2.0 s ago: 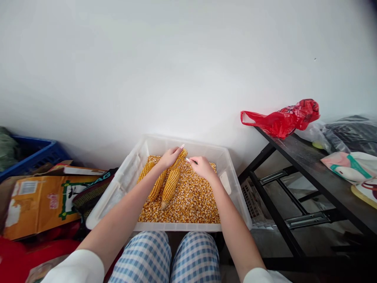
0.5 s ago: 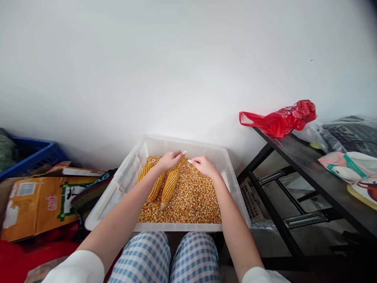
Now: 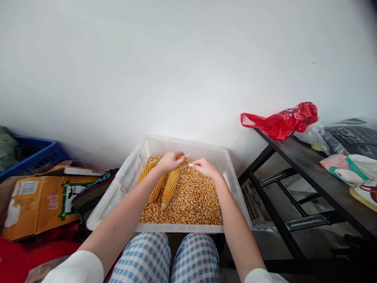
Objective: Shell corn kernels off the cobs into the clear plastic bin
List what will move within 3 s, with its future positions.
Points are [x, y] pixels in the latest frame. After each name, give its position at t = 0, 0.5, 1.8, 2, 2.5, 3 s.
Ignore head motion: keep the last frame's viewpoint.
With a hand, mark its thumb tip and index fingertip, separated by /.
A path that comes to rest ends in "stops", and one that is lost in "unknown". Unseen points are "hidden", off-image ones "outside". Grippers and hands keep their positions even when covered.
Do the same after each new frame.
left hand: [187, 157]/[184, 160] [189, 163]/[183, 166] [182, 150]/[180, 157] [181, 150]/[178, 157] [183, 154]/[180, 159] [181, 149]/[183, 152]
right hand: [191, 165]/[190, 170] [189, 170]/[192, 176] [180, 174]/[181, 178] [189, 161]/[188, 166] [181, 174]/[183, 179] [190, 169]/[191, 172]

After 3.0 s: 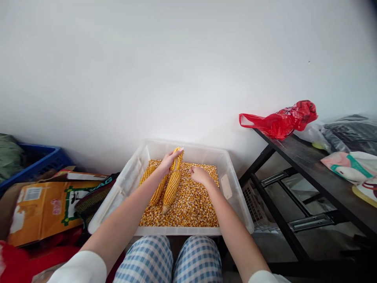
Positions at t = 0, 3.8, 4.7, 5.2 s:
partly shelled corn cob: [177, 158] [194, 164] [178, 157] [189, 161]
left hand: [181, 151]/[183, 154] [196, 167]/[196, 161] [177, 147]/[181, 152] [193, 160]/[193, 156]

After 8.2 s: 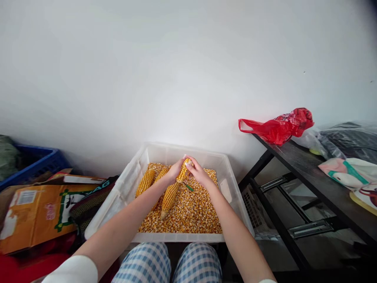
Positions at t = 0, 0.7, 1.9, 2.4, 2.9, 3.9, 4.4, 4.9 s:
right hand: [187, 165]/[186, 157] [186, 167]/[188, 154] [182, 172]/[187, 156] [179, 173]/[184, 155] [180, 173]/[180, 157] [178, 177]/[178, 161] [178, 174]/[177, 161] [179, 169]/[178, 159]

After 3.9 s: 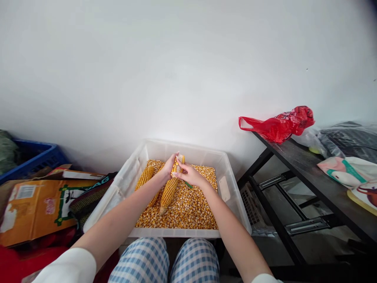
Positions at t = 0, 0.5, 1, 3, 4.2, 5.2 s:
right hand: [177, 174]/[177, 158] [177, 170]/[176, 158] [178, 166]/[177, 156] [184, 160]/[182, 158] [193, 159]/[188, 159] [190, 159]/[184, 162]

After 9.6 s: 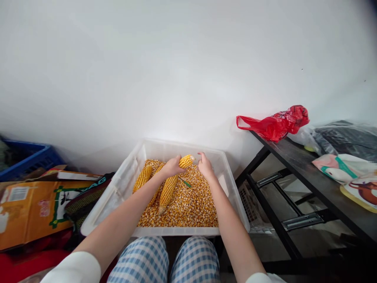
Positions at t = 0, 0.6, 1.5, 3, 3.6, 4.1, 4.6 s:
left hand: [185, 170]/[182, 163] [184, 168]/[182, 161] [183, 168]/[182, 162] [183, 166]/[186, 159] [180, 167]/[188, 161] [179, 152]/[181, 153] unknown
right hand: [200, 161]/[197, 154] [192, 157]/[189, 159] [194, 156]/[190, 161] [195, 155]/[192, 162] [189, 158]/[187, 163] [182, 162]/[179, 164] [194, 157]/[183, 161]

